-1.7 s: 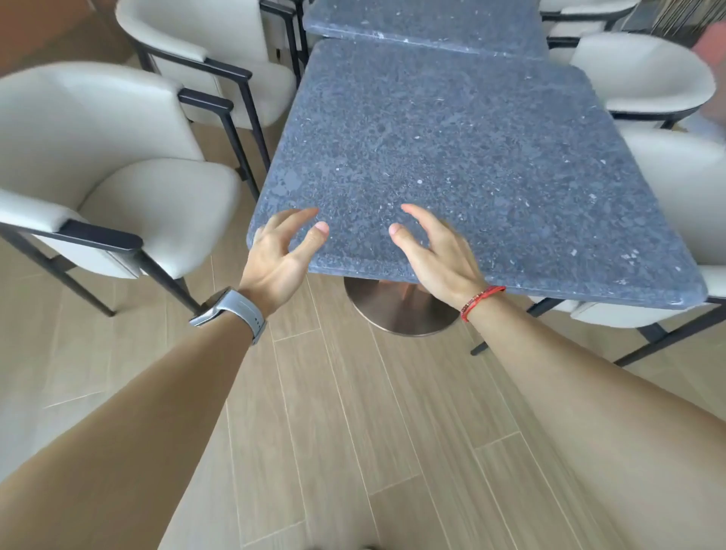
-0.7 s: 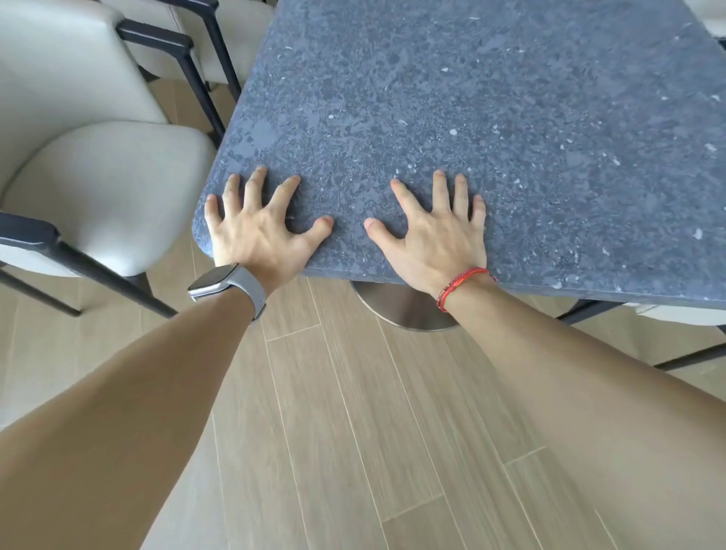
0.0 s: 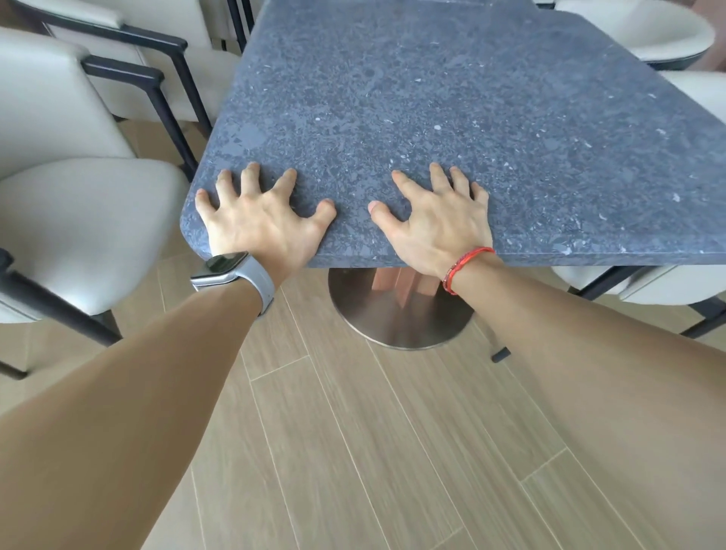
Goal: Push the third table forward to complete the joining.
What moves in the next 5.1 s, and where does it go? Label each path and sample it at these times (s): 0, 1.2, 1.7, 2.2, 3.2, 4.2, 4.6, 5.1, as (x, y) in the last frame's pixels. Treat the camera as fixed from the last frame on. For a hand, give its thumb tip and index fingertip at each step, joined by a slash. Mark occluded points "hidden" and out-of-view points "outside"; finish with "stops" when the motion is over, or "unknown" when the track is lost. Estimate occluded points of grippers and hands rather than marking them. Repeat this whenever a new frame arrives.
blue-grey stone-top pedestal table: (454, 102) (426, 89) (441, 85) (449, 66) outside (576, 57) (550, 88) (540, 88)
left hand: (330, 199)/(292, 176) (291, 159)/(266, 136) (291, 161)/(264, 138) (292, 161)/(263, 139) outside/(466, 10) (639, 186)/(573, 172) (596, 200)/(543, 170) (597, 198)/(544, 168)
right hand: (376, 203)/(398, 172) (331, 170)/(360, 149) (331, 169)/(361, 148) (332, 171)/(364, 149) (557, 60)/(555, 51) (684, 198)/(674, 179) (626, 200)/(625, 178) (618, 202)/(622, 174)

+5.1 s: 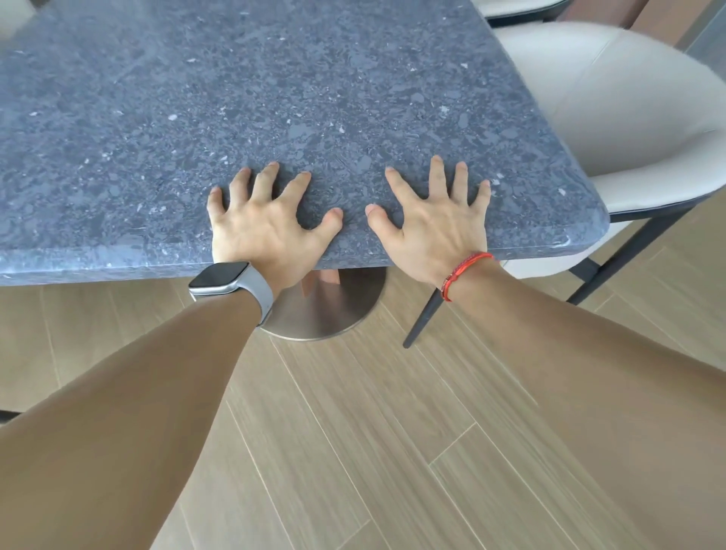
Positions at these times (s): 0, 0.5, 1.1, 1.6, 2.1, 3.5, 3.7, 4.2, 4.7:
blue-grey stone-top pedestal table: (255, 85) (249, 103) (253, 102) (258, 110) (257, 106) (254, 78) (246, 86) (121, 5) (110, 57)
left hand: (337, 209)/(304, 174) (337, 206)/(307, 175) (340, 205)/(307, 171) (338, 206)/(305, 175) (339, 204)/(305, 171) (338, 211)/(304, 177) (333, 207)/(307, 179) outside/(22, 179) outside
right hand: (372, 208)/(393, 169) (373, 205)/(392, 172) (372, 205)/(390, 175) (372, 207)/(391, 177) (374, 205)/(393, 176) (377, 205)/(396, 178) (376, 205)/(395, 173) (150, 184)/(194, 129) (55, 210)/(114, 164)

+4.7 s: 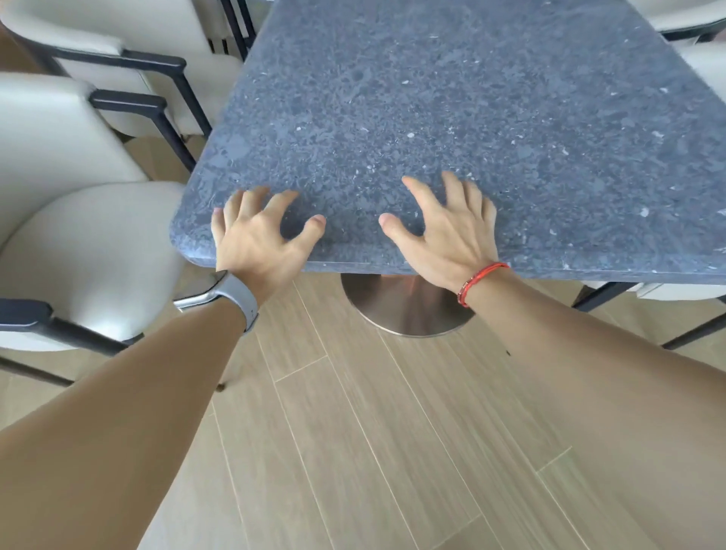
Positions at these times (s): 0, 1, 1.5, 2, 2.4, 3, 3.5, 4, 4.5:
blue-grey stone-top pedestal table: (454, 96) (442, 116) (440, 122) (437, 120) (437, 126) (443, 123) (455, 113) (466, 109) (481, 121)
left hand: (317, 214)/(296, 191) (326, 214)/(303, 188) (324, 215)/(304, 190) (324, 214)/(304, 188) (323, 214)/(305, 188) (321, 212)/(303, 188) (320, 215)/(300, 196) (462, 224)/(442, 198) (464, 224)/(440, 199)
right hand: (382, 215)/(405, 178) (377, 221)/(400, 189) (379, 223)/(399, 191) (380, 222)/(401, 192) (379, 220)/(400, 189) (377, 220)/(398, 191) (377, 225)/(401, 194) (531, 224)/(554, 195) (541, 223)/(558, 200)

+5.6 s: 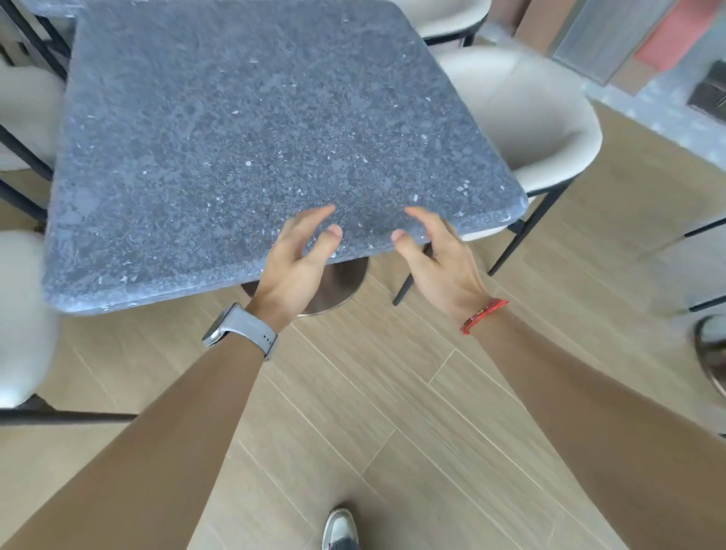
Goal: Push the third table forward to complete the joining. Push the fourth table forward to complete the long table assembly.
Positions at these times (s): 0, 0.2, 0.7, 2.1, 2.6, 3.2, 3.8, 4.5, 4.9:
left hand: (336, 229)/(341, 207) (340, 215)/(353, 196) (676, 124)/(657, 120) outside outside outside outside outside (528, 3)/(503, 21)
right hand: (396, 235)/(403, 209) (437, 227)/(437, 203) outside outside outside outside outside outside outside/(483, 5)

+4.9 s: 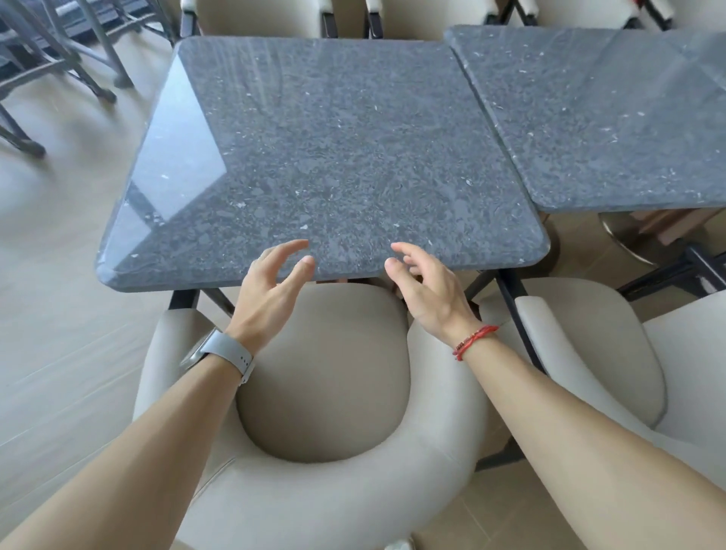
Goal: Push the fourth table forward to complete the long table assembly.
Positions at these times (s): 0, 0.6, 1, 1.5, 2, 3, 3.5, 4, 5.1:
blue-grey stone-top pedestal table: (323, 142) (324, 181) (313, 188) (323, 198) (332, 207) (326, 204) stops
left hand: (310, 255)/(312, 240) (315, 247)/(298, 223) (315, 246)/(298, 224) (315, 244)/(301, 226) (316, 243)/(301, 227) (316, 243)/(301, 226) (315, 243)/(300, 224) (316, 241)/(301, 223) (316, 243)/(301, 229)
right hand: (387, 260)/(386, 247) (351, 239)/(366, 219) (349, 239)/(368, 218) (352, 238)/(367, 216) (352, 237)/(365, 219) (352, 237)/(365, 219) (352, 237)/(363, 220) stops

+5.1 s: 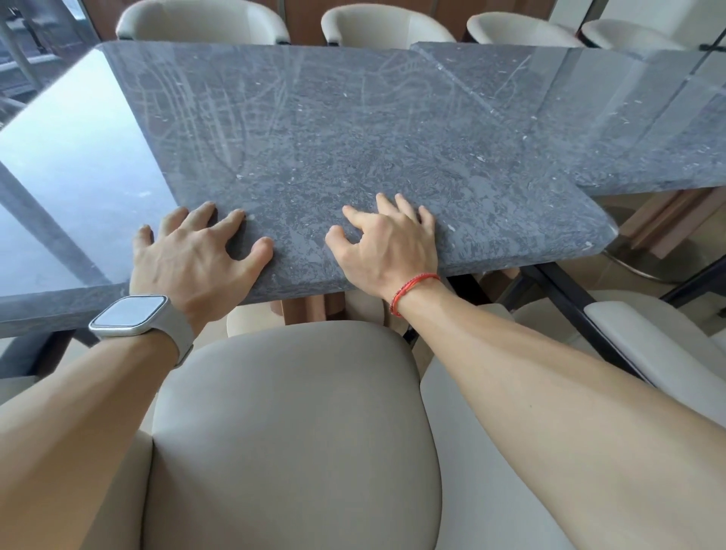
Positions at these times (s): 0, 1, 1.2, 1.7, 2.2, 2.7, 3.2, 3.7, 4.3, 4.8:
blue-grey stone-top pedestal table: (278, 136) (275, 142) (281, 145) (291, 150) (299, 155) (294, 147) (277, 123) (279, 131) (277, 132) (274, 118)
left hand: (266, 233)/(244, 223) (266, 246)/(242, 223) (266, 245)/(242, 225) (262, 240)/(241, 224) (253, 230)/(235, 235) (256, 221)/(236, 227) (262, 224)/(245, 204) (261, 220)/(240, 204) (259, 214)/(239, 206) (263, 211)/(242, 203)
right hand: (335, 228)/(342, 211) (345, 231)/(366, 207) (349, 230)/(367, 210) (362, 231)/(368, 215) (358, 225)/(362, 210) (354, 215)/(356, 199) (352, 213)/(357, 194) (358, 212)/(359, 198) (357, 210)/(355, 198) (354, 207)/(353, 198)

